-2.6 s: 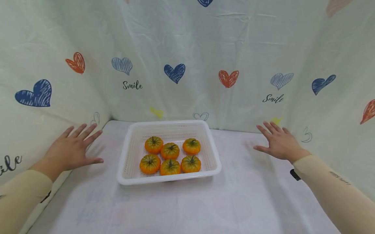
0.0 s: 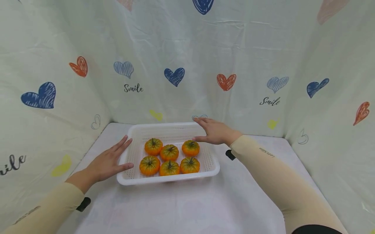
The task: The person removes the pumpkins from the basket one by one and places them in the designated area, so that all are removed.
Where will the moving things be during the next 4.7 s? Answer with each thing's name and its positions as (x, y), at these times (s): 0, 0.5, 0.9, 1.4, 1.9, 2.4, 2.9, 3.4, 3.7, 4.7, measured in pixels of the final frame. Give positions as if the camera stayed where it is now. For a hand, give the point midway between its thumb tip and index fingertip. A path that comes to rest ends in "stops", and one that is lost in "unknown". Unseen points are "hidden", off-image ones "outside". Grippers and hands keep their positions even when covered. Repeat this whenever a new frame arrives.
small orange pumpkin: (169, 153) (169, 153) (169, 153) (169, 153) (169, 153) (169, 153) (171, 144) (184, 130) (202, 123) (220, 141)
right hand: (191, 130) (174, 137) (167, 144) (167, 151) (166, 154) (166, 154) (168, 145) (181, 131) (200, 123) (220, 140)

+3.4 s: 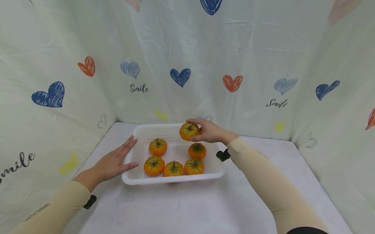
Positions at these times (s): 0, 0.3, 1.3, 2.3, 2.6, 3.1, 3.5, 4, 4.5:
small orange pumpkin: (189, 131) (207, 124) (226, 142) stops
right hand: (186, 132) (206, 124) (225, 141) (223, 143) (224, 143) (226, 144) (235, 132) (196, 119) (169, 132)

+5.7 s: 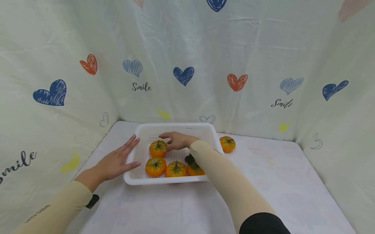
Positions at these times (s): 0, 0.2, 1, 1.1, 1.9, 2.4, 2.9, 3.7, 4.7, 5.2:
small orange pumpkin: (158, 149) (158, 149) (157, 150) (157, 150) (163, 147) (172, 140) (184, 136) (216, 133) (246, 139) (245, 146)
right hand: (158, 146) (156, 148) (155, 150) (154, 150) (159, 146) (167, 140) (179, 136) (214, 132) (246, 138) (244, 144)

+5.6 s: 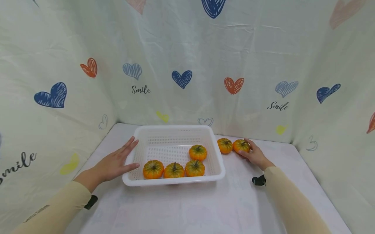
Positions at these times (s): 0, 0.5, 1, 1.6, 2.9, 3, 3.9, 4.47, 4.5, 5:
small orange pumpkin: (197, 153) (197, 153) (197, 153) (197, 153) (197, 153) (197, 153) (191, 151) (187, 151) stops
right hand: (241, 146) (241, 146) (241, 146) (242, 146) (215, 119) (204, 122) (187, 147) (183, 147) stops

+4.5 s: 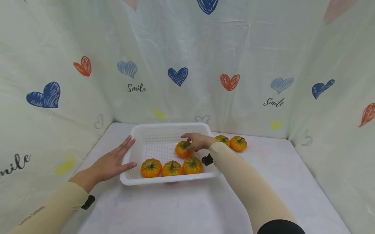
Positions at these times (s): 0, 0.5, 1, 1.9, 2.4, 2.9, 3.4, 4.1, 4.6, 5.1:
small orange pumpkin: (184, 150) (184, 147) (183, 148) (182, 148) (182, 147) (181, 143) (185, 137) (196, 129) (216, 127) (237, 130)
right hand: (180, 146) (179, 146) (178, 147) (178, 148) (179, 148) (178, 144) (182, 138) (194, 129) (215, 127) (236, 130)

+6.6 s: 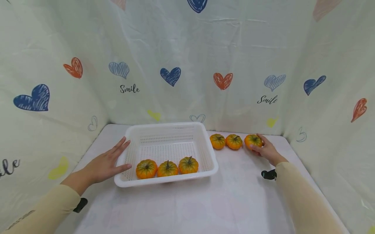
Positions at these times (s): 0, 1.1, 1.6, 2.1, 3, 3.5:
right hand: (254, 140) (251, 142) (252, 142) (252, 142) (265, 137) (233, 113)

